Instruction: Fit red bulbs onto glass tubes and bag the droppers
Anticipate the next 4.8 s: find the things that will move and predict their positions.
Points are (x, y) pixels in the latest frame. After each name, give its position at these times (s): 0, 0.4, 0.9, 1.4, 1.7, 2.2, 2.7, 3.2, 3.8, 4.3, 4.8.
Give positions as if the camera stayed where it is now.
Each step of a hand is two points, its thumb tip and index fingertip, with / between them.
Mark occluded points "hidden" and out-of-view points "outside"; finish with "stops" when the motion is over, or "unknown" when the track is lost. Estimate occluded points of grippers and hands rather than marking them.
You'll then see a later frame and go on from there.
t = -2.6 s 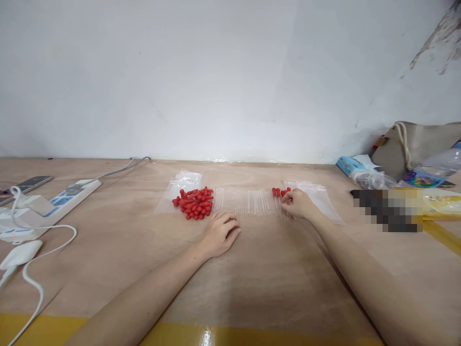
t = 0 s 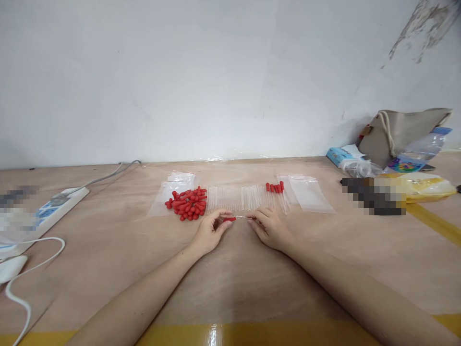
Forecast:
red rubber bulb: (229, 219) (229, 222) (230, 228) (230, 231) (232, 234) (258, 185) (269, 189) stops
clear glass tube: (244, 217) (244, 223) (244, 225) (245, 228) (245, 232) (270, 196) (271, 199) hidden hidden hidden hidden
clear glass tube: hidden hidden hidden hidden hidden hidden hidden hidden (277, 189) (254, 200) (254, 201)
left hand: (231, 222)/(232, 214) (233, 223)/(236, 222) (233, 227)/(238, 231) (235, 232)/(237, 233) (236, 236)/(238, 236) (229, 228)/(231, 211) (230, 228)/(232, 216) (230, 228)/(233, 218) (219, 213)/(218, 213) (206, 204)/(204, 202) (203, 200)/(204, 201)
right hand: (251, 221)/(246, 219) (249, 226)/(246, 225) (253, 224)/(243, 224) (249, 229)/(247, 232) (246, 232)/(248, 240) (271, 198)/(268, 199) (279, 192)/(278, 190) (275, 198)/(276, 203) (275, 189)/(274, 189) (263, 207)/(258, 195) (263, 208)/(256, 200)

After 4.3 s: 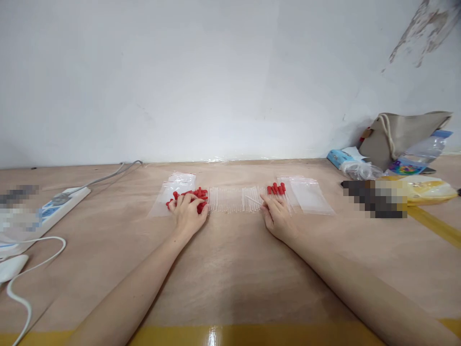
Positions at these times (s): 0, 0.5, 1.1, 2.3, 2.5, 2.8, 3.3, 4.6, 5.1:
red rubber bulb: hidden hidden hidden (231, 222) (232, 227) (232, 229) (232, 230) (271, 185) hidden
clear glass tube: (254, 201) (255, 202) (255, 201) (246, 222) (247, 224) (247, 226) (247, 229) hidden hidden
left hand: (207, 204)/(205, 203) (204, 201)/(205, 201) (207, 203)/(208, 199) (234, 225)/(235, 224) (236, 228)/(237, 229) (237, 229)/(238, 231) (238, 232)/(237, 233) (231, 226)/(233, 224) (232, 227)/(233, 224)
right hand: (264, 208)/(259, 196) (263, 209)/(257, 201) (264, 209)/(256, 200) (254, 225)/(247, 222) (256, 224)/(247, 224) (257, 225)/(247, 224) (251, 229)/(248, 231) (276, 193)/(275, 194) (272, 197)/(271, 200)

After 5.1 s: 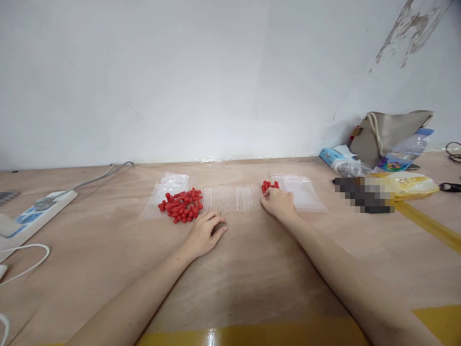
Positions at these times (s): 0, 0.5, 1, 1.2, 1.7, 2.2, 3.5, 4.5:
red rubber bulb: hidden hidden hidden hidden (224, 216) (224, 219) (229, 233) (260, 187)
clear glass tube: hidden hidden (250, 203) (247, 209) (244, 215) (240, 218) (242, 231) hidden
left hand: (225, 227)/(227, 225) (217, 218)/(215, 215) (199, 209)/(198, 209) (198, 205)/(199, 205) (221, 220)/(220, 210) (225, 223)/(229, 216) (232, 235)/(237, 234) (228, 232)/(233, 229)
right hand: (266, 196)/(265, 199) (267, 191)/(269, 194) (257, 212)/(251, 206) (256, 214)/(249, 211) (253, 219)/(251, 219) (248, 225)/(246, 223) (247, 230)/(250, 236) (262, 193)/(265, 200)

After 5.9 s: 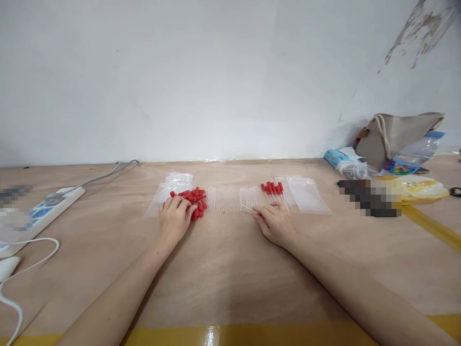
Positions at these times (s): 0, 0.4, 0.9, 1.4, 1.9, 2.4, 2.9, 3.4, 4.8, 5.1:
red rubber bulb: hidden hidden (227, 219) (226, 222) (228, 230) (234, 221) (268, 185) hidden hidden hidden
clear glass tube: (251, 210) (250, 211) (243, 217) (242, 223) (243, 229) (248, 223) hidden hidden hidden hidden
clear glass tube: hidden hidden hidden hidden hidden hidden hidden hidden (259, 198) (247, 216)
left hand: (195, 205)/(190, 208) (202, 207)/(203, 207) (227, 221)/(232, 218) (230, 223)/(233, 223) (234, 232)/(234, 233) (231, 229)/(232, 218) (229, 229)/(232, 227) (229, 229)/(231, 227) (217, 221)/(223, 214) (231, 227)/(233, 221)
right hand: (258, 215)/(253, 211) (258, 215)/(252, 211) (253, 220)/(247, 219) (250, 227)/(244, 227) (249, 228)/(246, 230) (252, 220)/(254, 225) (270, 192)/(273, 202) (264, 195)/(266, 200) (263, 204)/(258, 200) (254, 220)/(253, 222)

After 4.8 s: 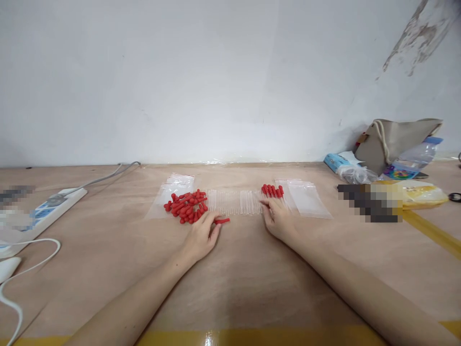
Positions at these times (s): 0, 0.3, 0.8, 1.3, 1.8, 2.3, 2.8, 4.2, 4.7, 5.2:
red rubber bulb: (223, 221) (228, 226) (228, 223) (230, 233) (230, 234) (231, 233) (274, 183) (272, 186) stops
clear glass tube: (259, 201) (247, 219) (244, 225) (245, 232) (244, 233) (243, 234) (280, 197) hidden hidden hidden
clear glass tube: hidden hidden hidden hidden hidden hidden hidden hidden (256, 217) (245, 225)
left hand: (218, 224)/(223, 217) (231, 230)/(233, 224) (229, 225)/(233, 224) (233, 233)/(237, 237) (234, 237)/(236, 238) (234, 236)/(238, 236) (208, 216)/(207, 212) (203, 211)/(199, 214) (228, 234)/(232, 228) (231, 228)/(235, 227)
right hand: (264, 207)/(259, 203) (254, 223)/(253, 225) (252, 228)/(251, 229) (252, 231)/(248, 233) (250, 232)/(251, 237) (247, 236)/(250, 240) (278, 194)/(280, 200) (269, 199)/(269, 204) (259, 220)/(254, 218) (253, 230)/(250, 230)

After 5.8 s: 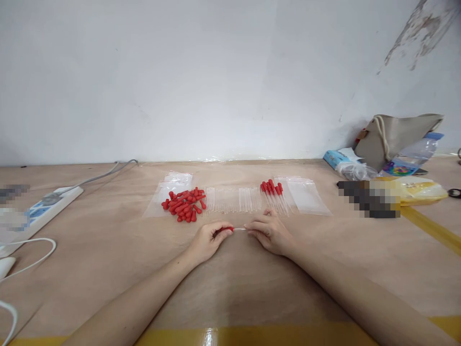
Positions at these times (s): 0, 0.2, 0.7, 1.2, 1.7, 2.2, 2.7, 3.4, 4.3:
red rubber bulb: (228, 228) (229, 233) (229, 236) (233, 224) (267, 183) hidden hidden hidden hidden
clear glass tube: (243, 229) (244, 231) (244, 235) (248, 227) (273, 197) hidden hidden hidden hidden
clear glass tube: hidden hidden hidden hidden hidden hidden hidden (245, 214) (244, 224)
left hand: (231, 231)/(235, 230) (233, 233)/(237, 235) (235, 239)/(236, 239) (228, 230)/(231, 220) (226, 230)/(230, 227) (226, 230)/(230, 228) (209, 207)/(204, 207) (218, 228)/(217, 227) (227, 226)/(229, 225)
right hand: (251, 230)/(246, 231) (251, 230)/(247, 232) (250, 233)/(248, 237) (252, 225)/(252, 230) (271, 191)/(273, 194) (263, 197)/(265, 203) (264, 199)/(266, 203) (258, 217)/(257, 220) (249, 225)/(251, 226)

